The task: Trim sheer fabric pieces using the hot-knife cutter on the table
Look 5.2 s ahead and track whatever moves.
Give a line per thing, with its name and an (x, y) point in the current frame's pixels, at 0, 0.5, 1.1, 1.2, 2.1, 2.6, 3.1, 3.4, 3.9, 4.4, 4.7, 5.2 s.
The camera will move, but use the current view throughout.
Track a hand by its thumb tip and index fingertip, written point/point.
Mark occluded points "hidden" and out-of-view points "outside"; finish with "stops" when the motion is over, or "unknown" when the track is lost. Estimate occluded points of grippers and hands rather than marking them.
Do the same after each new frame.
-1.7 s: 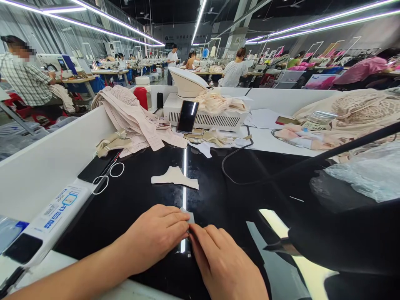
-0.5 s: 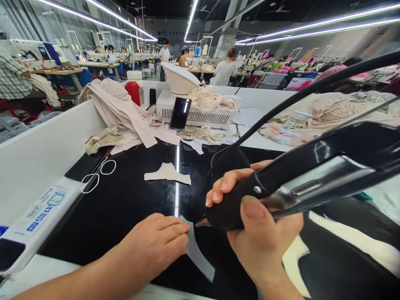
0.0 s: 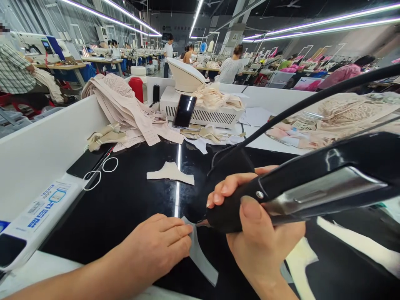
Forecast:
black hot-knife cutter: (309, 185) (298, 177) (297, 178) (300, 177) (283, 173) (388, 247) outside outside (392, 251) outside outside (388, 245)
sheer gray fabric piece: (195, 245) (196, 245) (195, 244) (195, 244) (195, 244) (192, 242) (187, 233) (186, 232) (185, 230) (182, 228) stops
left hand: (189, 244)/(190, 245) (187, 245)/(189, 245) (187, 245)/(189, 245) (187, 246)/(189, 245) (194, 251)/(191, 244) (187, 248)/(191, 239) (196, 279)/(201, 264) (193, 281)/(202, 265) (191, 279)/(207, 265) (195, 294)/(207, 271) (194, 294)/(209, 270) (198, 298)/(213, 268)
right hand: (239, 191)/(258, 173) (234, 189)/(249, 171) (231, 184)/(248, 167) (232, 185)/(248, 167) (223, 180)/(242, 166) (332, 263)/(322, 207) unknown

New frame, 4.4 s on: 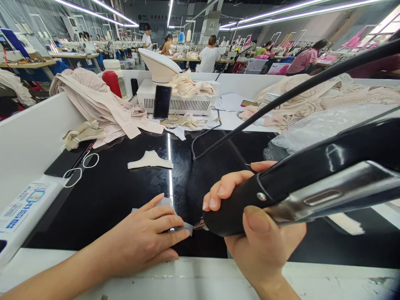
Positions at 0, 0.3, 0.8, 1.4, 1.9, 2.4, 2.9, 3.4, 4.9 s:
black hot-knife cutter: (312, 183) (311, 183) (308, 180) (305, 179) (305, 180) (286, 182) hidden (223, 163) (191, 160)
sheer gray fabric piece: (168, 206) (167, 205) (169, 204) (168, 203) (167, 202) (171, 211) (165, 227) (162, 215) (157, 220)
left hand: (180, 255)/(189, 236) (179, 255)/(191, 235) (182, 257)/(194, 232) (182, 258)/(194, 233) (180, 255)/(192, 230) (159, 226)/(171, 209) (149, 234)/(153, 230) (140, 233)/(151, 224) (136, 237)/(145, 222)
right hand: (243, 199)/(255, 168) (245, 198)/(256, 168) (239, 201)/(254, 170) (239, 196)/(253, 168) (242, 200)/(254, 170) (244, 193)/(247, 161) unknown

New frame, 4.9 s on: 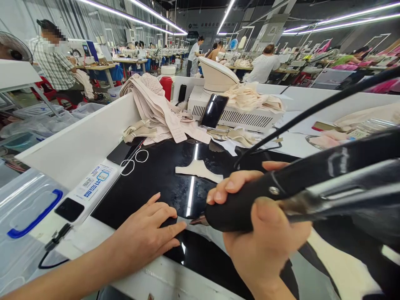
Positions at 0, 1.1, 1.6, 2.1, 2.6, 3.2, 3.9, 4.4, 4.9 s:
black hot-knife cutter: (312, 187) (305, 191) (340, 179) (353, 184) (344, 186) (323, 192) (285, 215) (315, 211) (347, 207)
sheer gray fabric piece: (200, 228) (195, 227) (210, 231) (207, 232) (204, 232) (203, 233) (192, 235) (202, 203) (208, 216)
left hand: (177, 236)/(186, 225) (177, 217)/(183, 221) (181, 235)/(189, 237) (187, 246)/(206, 220) (185, 251)/(205, 217) (186, 254)/(208, 217) (187, 255)/(214, 216) (190, 221)/(194, 216) (187, 209)/(195, 216)
right hand: (253, 186)/(268, 168) (248, 198)/(255, 171) (272, 187)/(284, 164) (273, 193)/(289, 173) (263, 196)/(273, 172) (256, 197)/(268, 177) (232, 212)/(245, 191) unknown

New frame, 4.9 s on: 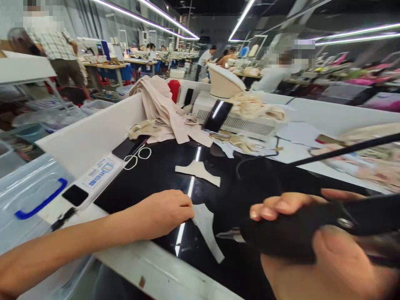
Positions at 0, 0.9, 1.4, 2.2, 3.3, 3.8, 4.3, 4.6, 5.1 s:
black hot-knife cutter: (344, 225) (369, 219) (366, 235) (378, 265) (389, 251) (392, 249) (396, 255) (392, 267) outside
sheer gray fabric piece: (203, 221) (204, 227) (204, 227) (204, 226) (205, 241) (210, 239) (212, 234) (213, 234) (216, 240)
left hand: (183, 212)/(190, 220) (202, 269)/(215, 223) (201, 265)/(218, 223) (202, 263)/(216, 222) (201, 261)/(212, 242) (198, 251)/(213, 241) (194, 262)/(213, 247) (195, 265)/(215, 248) (203, 267)/(214, 249)
right hand: (320, 220)/(336, 197) (290, 209)/(305, 189) (293, 221)/(301, 197) (299, 248)/(310, 216) (294, 238)/(307, 209) (296, 228)/(314, 208) (307, 246)/(316, 214) (308, 250)/(311, 217) (349, 238)/(364, 218)

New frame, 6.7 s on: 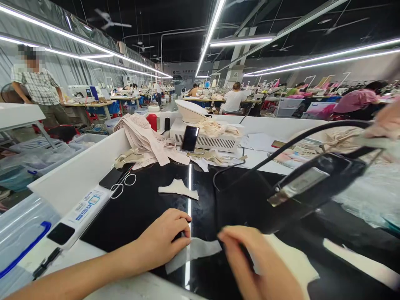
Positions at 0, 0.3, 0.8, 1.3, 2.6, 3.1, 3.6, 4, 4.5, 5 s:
sheer gray fabric piece: (195, 248) (186, 242) (180, 191) stops
sheer gray fabric piece: hidden (255, 253) (255, 253) (255, 253) (252, 289) (201, 250) (199, 255) (201, 257) (200, 254) (197, 247)
left hand: (187, 240)/(188, 242) (186, 225)/(186, 228) (179, 189)/(177, 181) (176, 184)/(175, 181) (225, 286)/(234, 287) (182, 244)/(187, 246) (191, 237)/(191, 239) (188, 234)/(188, 239) (184, 233)/(189, 239) (179, 227)/(182, 232)

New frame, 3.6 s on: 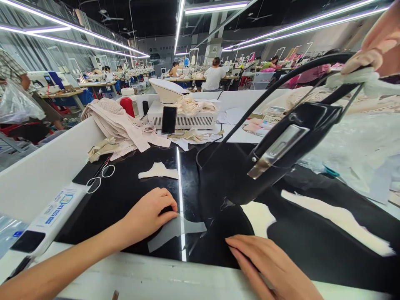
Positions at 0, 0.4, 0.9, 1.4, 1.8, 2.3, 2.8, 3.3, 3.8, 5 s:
sheer gray fabric piece: (176, 227) (174, 229) (174, 227) (170, 221) (172, 229) stops
sheer pale fabric piece: hidden hidden hidden hidden hidden hidden hidden (297, 202) (298, 202) (168, 214)
left hand: (175, 212)/(175, 214) (172, 210)/(172, 215) (168, 210)/(173, 215) (163, 206)/(167, 210) (163, 200)/(166, 197) (161, 202)/(163, 198) (162, 202)/(164, 199) (163, 201)/(165, 199) (163, 202)/(165, 199) (177, 228)/(174, 225)
right hand: (239, 259)/(223, 239) (199, 225)/(191, 213) (193, 221)/(184, 213) (197, 221)/(195, 231) (209, 235)/(204, 234) (306, 220)/(310, 211) (296, 213)/(301, 204) (299, 208)/(305, 201) (303, 203)/(307, 197) (174, 215)/(165, 218)

